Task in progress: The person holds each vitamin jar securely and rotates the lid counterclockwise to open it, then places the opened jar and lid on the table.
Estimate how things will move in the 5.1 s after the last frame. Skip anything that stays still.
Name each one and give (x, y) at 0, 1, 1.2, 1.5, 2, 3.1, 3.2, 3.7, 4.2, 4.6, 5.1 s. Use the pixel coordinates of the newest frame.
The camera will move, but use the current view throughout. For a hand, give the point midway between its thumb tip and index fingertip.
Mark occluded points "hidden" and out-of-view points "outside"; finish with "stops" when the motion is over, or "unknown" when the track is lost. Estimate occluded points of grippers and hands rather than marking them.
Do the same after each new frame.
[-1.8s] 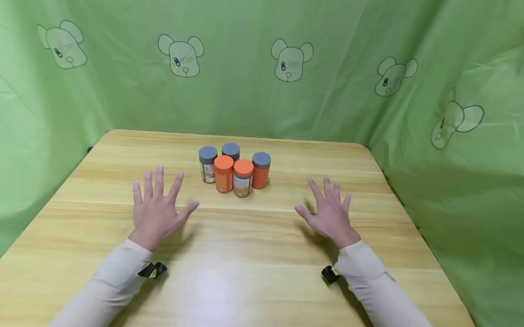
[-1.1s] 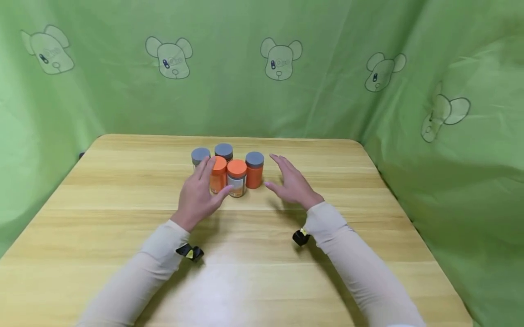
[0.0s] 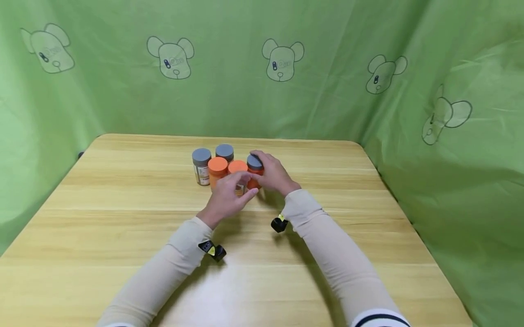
orange vitamin jar: (255, 176) (268, 187) stops
gray jar lid with orange and white inside: (255, 162) (277, 170) stops
left hand: (268, 183) (275, 188) (279, 188) stops
right hand: (263, 163) (280, 170) (280, 172) (279, 174) (283, 169) (285, 171) (284, 170) (287, 170) (286, 172) (287, 170) (290, 170)

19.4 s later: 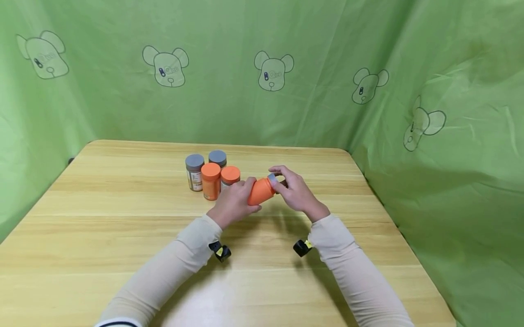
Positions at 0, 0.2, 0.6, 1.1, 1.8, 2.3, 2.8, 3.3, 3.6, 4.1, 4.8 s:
orange vitamin jar: (260, 192) (261, 192) (261, 192) (261, 192) (261, 193) (259, 193) (252, 194) (228, 197) (215, 197) (196, 194) (188, 190)
gray jar lid with orange and white inside: (273, 180) (274, 179) (273, 179) (273, 179) (274, 180) (273, 180) (276, 180) (282, 187) (286, 192) stops
left hand: (272, 194) (273, 194) (273, 194) (273, 194) (273, 194) (270, 195) (262, 198) (241, 200) (230, 200) (212, 198) (204, 193)
right hand: (282, 174) (283, 173) (282, 175) (282, 174) (282, 176) (281, 176) (283, 176) (289, 186) (293, 192) (300, 198) (302, 201)

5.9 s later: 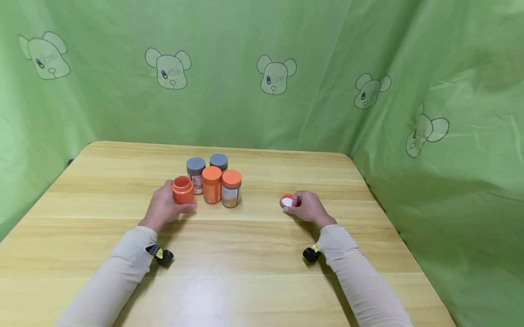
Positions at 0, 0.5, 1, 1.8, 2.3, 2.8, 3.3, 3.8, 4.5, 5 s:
clear labeled vitamin jar with orange lid: (231, 189) (231, 189) (231, 189) (231, 189) (231, 189) (235, 188) (246, 193) (249, 195) (251, 195) (253, 197)
left hand: (200, 194) (198, 185) (214, 173) (236, 193) (232, 193) (233, 192) (240, 194) (248, 196) (260, 203) (260, 202)
right hand: (301, 207) (300, 198) (284, 190) (254, 182) (247, 183) (245, 180) (253, 183) (259, 185) (261, 185) (266, 184)

